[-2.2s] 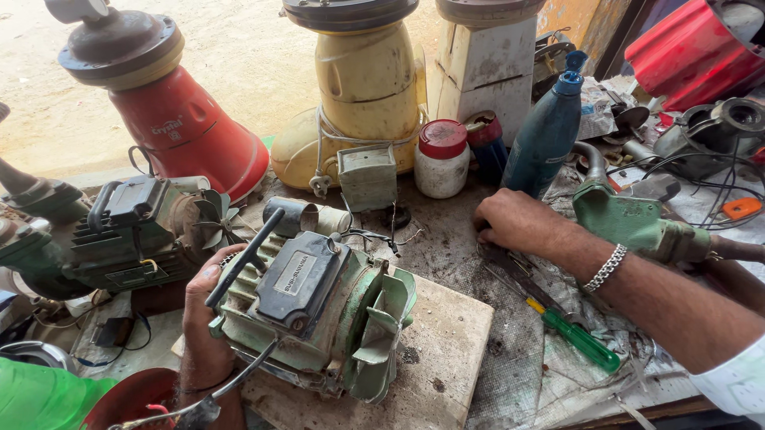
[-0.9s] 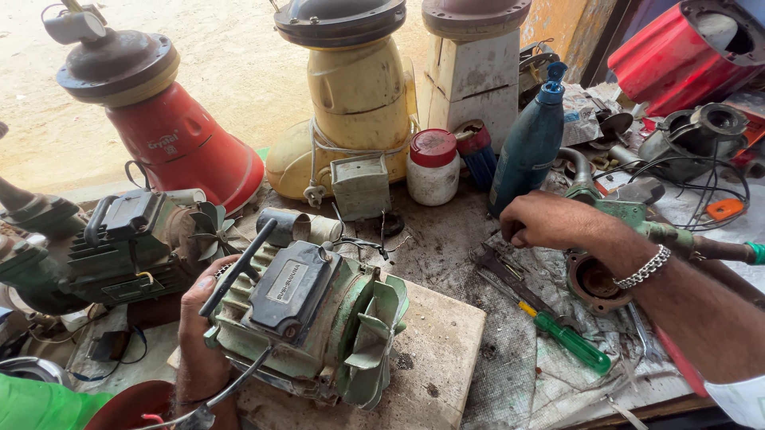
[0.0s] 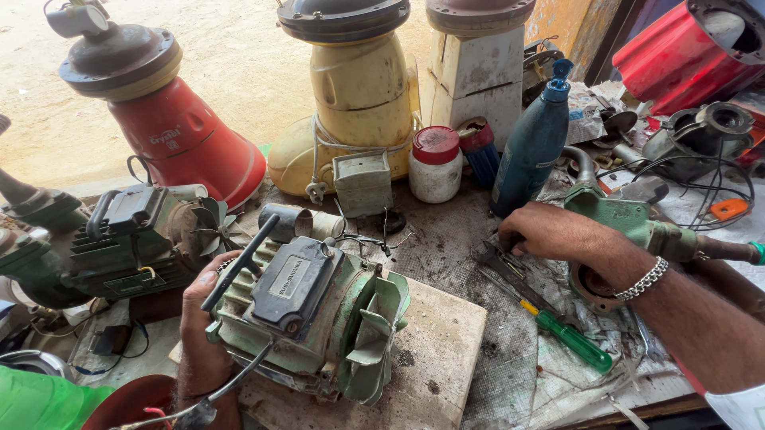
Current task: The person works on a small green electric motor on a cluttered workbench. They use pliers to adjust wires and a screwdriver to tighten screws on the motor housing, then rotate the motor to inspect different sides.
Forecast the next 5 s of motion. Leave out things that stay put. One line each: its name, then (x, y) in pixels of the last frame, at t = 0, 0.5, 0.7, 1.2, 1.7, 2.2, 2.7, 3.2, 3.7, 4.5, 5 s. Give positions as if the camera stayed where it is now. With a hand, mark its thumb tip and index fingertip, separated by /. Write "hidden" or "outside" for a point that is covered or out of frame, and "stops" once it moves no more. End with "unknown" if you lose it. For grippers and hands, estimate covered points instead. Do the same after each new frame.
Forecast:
small green electric motor: (306, 308) (307, 308) (306, 307) (308, 307) (311, 306) (312, 300) (321, 282) (371, 258) stops
wooden board: (382, 358) (382, 358) (382, 358) (382, 358) (382, 358) (386, 358) (365, 357) (397, 320) (381, 336) (393, 323) (393, 323)
left hand: (209, 272)/(243, 248) (212, 272)/(247, 249) (212, 274)/(245, 252) (208, 274)/(245, 251) (207, 273)/(250, 251) (208, 270)/(248, 249) (221, 263)/(253, 250) (269, 275)/(289, 262) (272, 258)/(293, 274) (269, 254)/(299, 274) (270, 253)/(297, 282)
right hand: (515, 257)/(508, 246) (517, 252)/(513, 245) (523, 246)/(508, 232) (506, 269)/(511, 257) (520, 275)/(524, 258) (487, 349)/(489, 318) (446, 368)/(468, 313) (489, 287)/(501, 252) (441, 291)/(462, 221) (440, 333)/(455, 310) (414, 337)/(424, 315)

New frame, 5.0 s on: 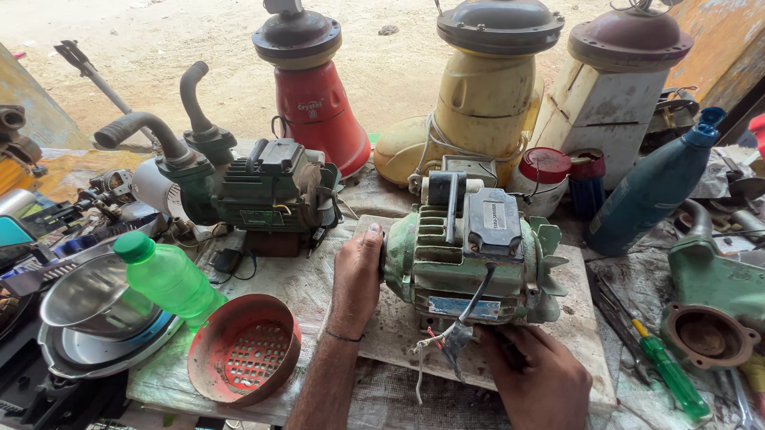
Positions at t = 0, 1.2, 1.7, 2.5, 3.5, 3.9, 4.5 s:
small green electric motor: (464, 254) (464, 253) (462, 256) (446, 251) (405, 276) (443, 268) (478, 267)
wooden board: (469, 319) (469, 319) (469, 326) (454, 316) (470, 329) (503, 329) (500, 341)
left hand: (373, 226)/(384, 259) (372, 226)/(388, 252) (372, 209)/(398, 213) (357, 187)/(416, 208) (398, 337)/(354, 304) (448, 340)/(394, 301) (461, 346)/(416, 299)
right hand: (484, 339)/(498, 322) (483, 341)/(499, 334) (473, 398)/(480, 386) (472, 372)/(473, 364) (504, 249)/(487, 245) (510, 228)/(494, 233) (509, 236)/(504, 250)

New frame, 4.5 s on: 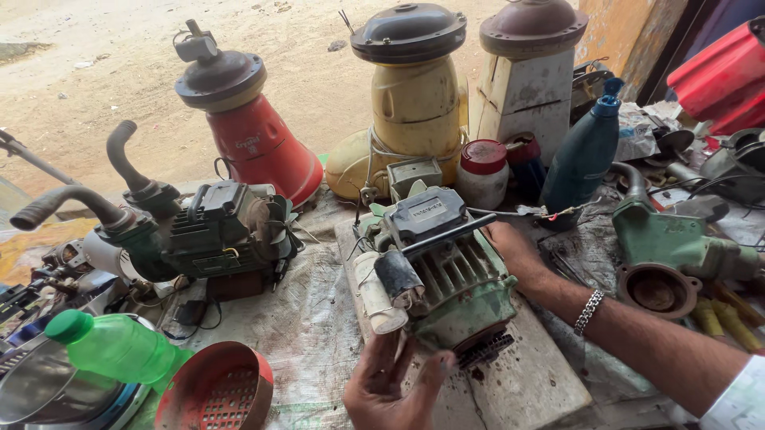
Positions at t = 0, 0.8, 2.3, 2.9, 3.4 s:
small green electric motor: (436, 269) (434, 258) (367, 258) stops
wooden board: (478, 334) (446, 327) (408, 324) stops
small grey-green metal box: (415, 178) (415, 178) (420, 190) (431, 185) (431, 185)
left hand: (431, 351)/(385, 312) (345, 279)/(359, 285) (350, 283)/(326, 255) stops
right hand: (469, 230)/(469, 243) (452, 249)/(443, 249) (424, 197)/(413, 162) (425, 229)/(401, 226) (467, 259)/(472, 241)

